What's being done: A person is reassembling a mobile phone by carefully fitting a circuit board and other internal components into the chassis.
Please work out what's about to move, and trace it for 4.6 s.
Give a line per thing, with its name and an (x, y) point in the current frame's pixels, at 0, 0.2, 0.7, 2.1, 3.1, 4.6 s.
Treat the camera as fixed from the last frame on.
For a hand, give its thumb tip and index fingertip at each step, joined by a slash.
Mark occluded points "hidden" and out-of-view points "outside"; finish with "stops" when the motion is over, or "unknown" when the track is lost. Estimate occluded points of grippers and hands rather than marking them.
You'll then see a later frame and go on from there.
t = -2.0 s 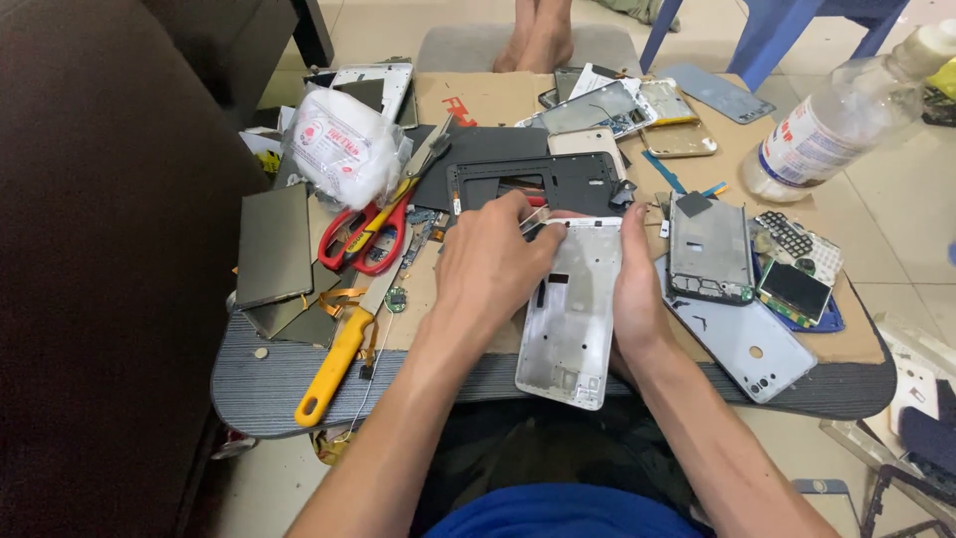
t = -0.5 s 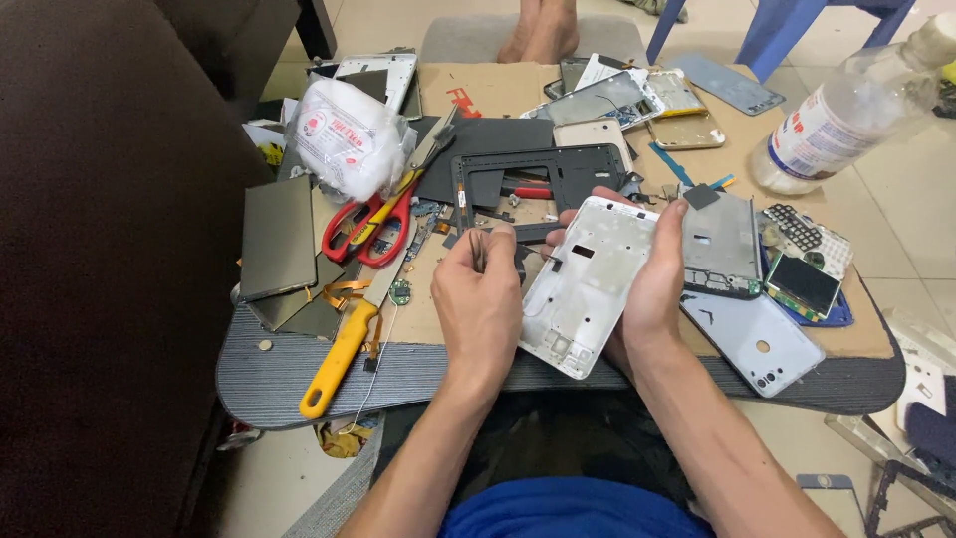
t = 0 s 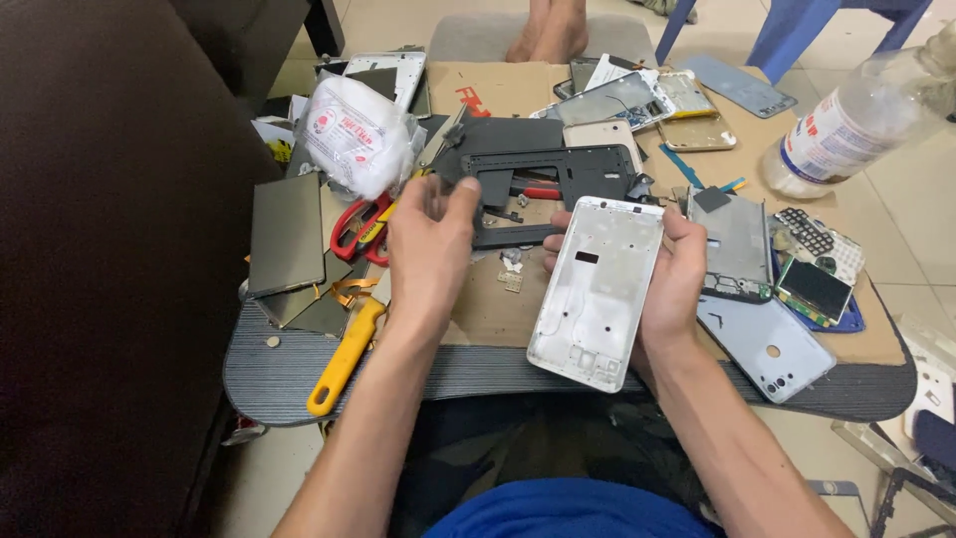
white phone chassis: (596, 293) (602, 274) (583, 254) (572, 299) stops
metal tweezers: (438, 197) (452, 204) (521, 250) (504, 224) (502, 237) hidden
crumpled black film: (639, 187) (639, 187) hidden (633, 169) (563, 227) hidden
left hand: (464, 182)/(442, 181) (480, 199)/(457, 189) (556, 261)/(540, 250) (526, 236)/(531, 219) (550, 236)/(538, 247) (494, 240)/(488, 212)
right hand: (672, 194)/(574, 193) (669, 185)/(578, 187) (584, 222)/(597, 187) (629, 183)/(643, 186) (544, 250)/(536, 230) (732, 200)/(724, 167)

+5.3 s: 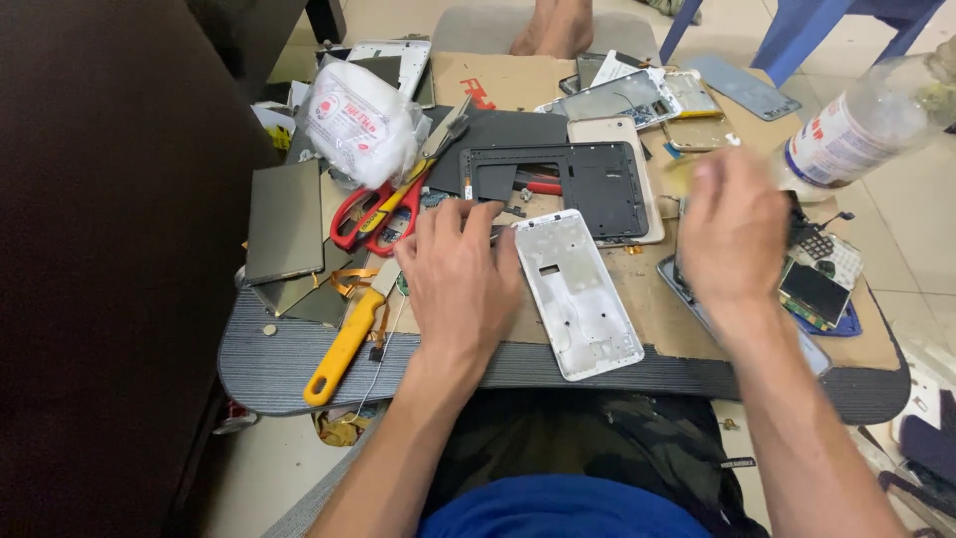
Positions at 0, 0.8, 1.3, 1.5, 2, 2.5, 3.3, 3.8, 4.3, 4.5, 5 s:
white phone chassis: (577, 294) (593, 298) (593, 300) (593, 300) (579, 284) (584, 278) stops
small yellow scraper: (681, 176) hidden hidden hidden hidden (546, 252) (585, 264) (594, 274) (583, 266) (563, 250) (557, 236)
left hand: (508, 235)/(497, 205) (563, 256)/(563, 256) (574, 294)/(578, 302) (551, 255)/(556, 261) (525, 238)/(530, 226) (537, 255)/(541, 247) (571, 287)/(581, 273) (578, 289)/(585, 276) (573, 290)/(581, 272) (544, 264)/(556, 248) (540, 243)/(544, 230)
right hand: (711, 168)/(707, 170) (602, 234)/(591, 233) (597, 237)/(590, 236) (597, 237)/(585, 237) (512, 331)/(611, 251) (568, 328)/(628, 256) stops

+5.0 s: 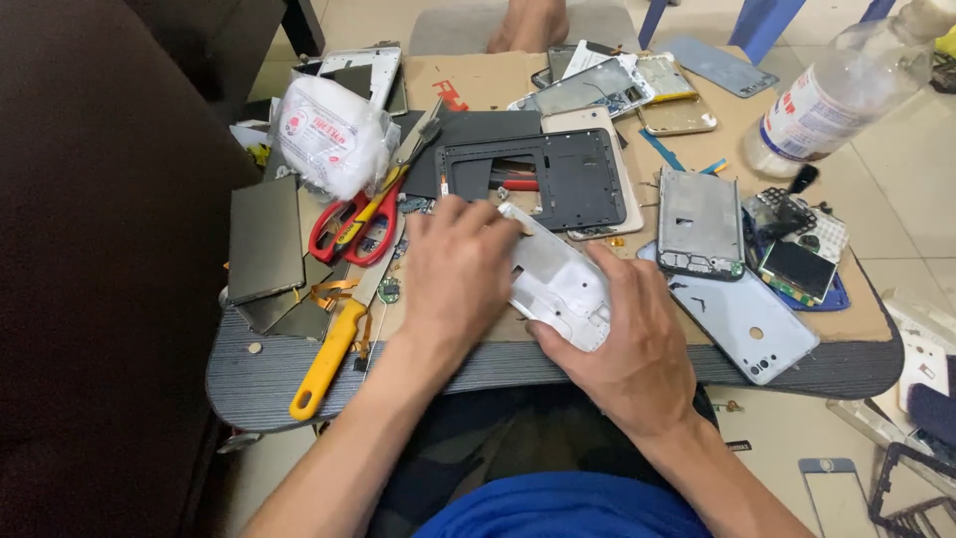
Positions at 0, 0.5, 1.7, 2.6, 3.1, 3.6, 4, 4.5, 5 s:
white phone chassis: (550, 275) (549, 275) (551, 274) (551, 275) (547, 274) (551, 272) (546, 272) (560, 242) (563, 230)
small yellow scraper: (523, 232) hidden hidden hidden (535, 246) (552, 255) (549, 245) (547, 231) (543, 217)
left hand: (506, 240)/(510, 227) (512, 233)/(513, 219) (537, 260)/(544, 241) (511, 251)/(526, 235) (513, 257)/(529, 236) (535, 272)/(540, 255) (505, 251)/(503, 238) (510, 219)/(508, 219) (546, 230)/(537, 231)
right hand: (543, 327)/(593, 241) (541, 327)/(592, 243) (546, 328)/(597, 243) (543, 325)/(596, 242) (540, 326)/(595, 246) (540, 325)/(604, 244) (532, 312)/(598, 244) (579, 229)/(574, 220) (628, 162)/(545, 189)

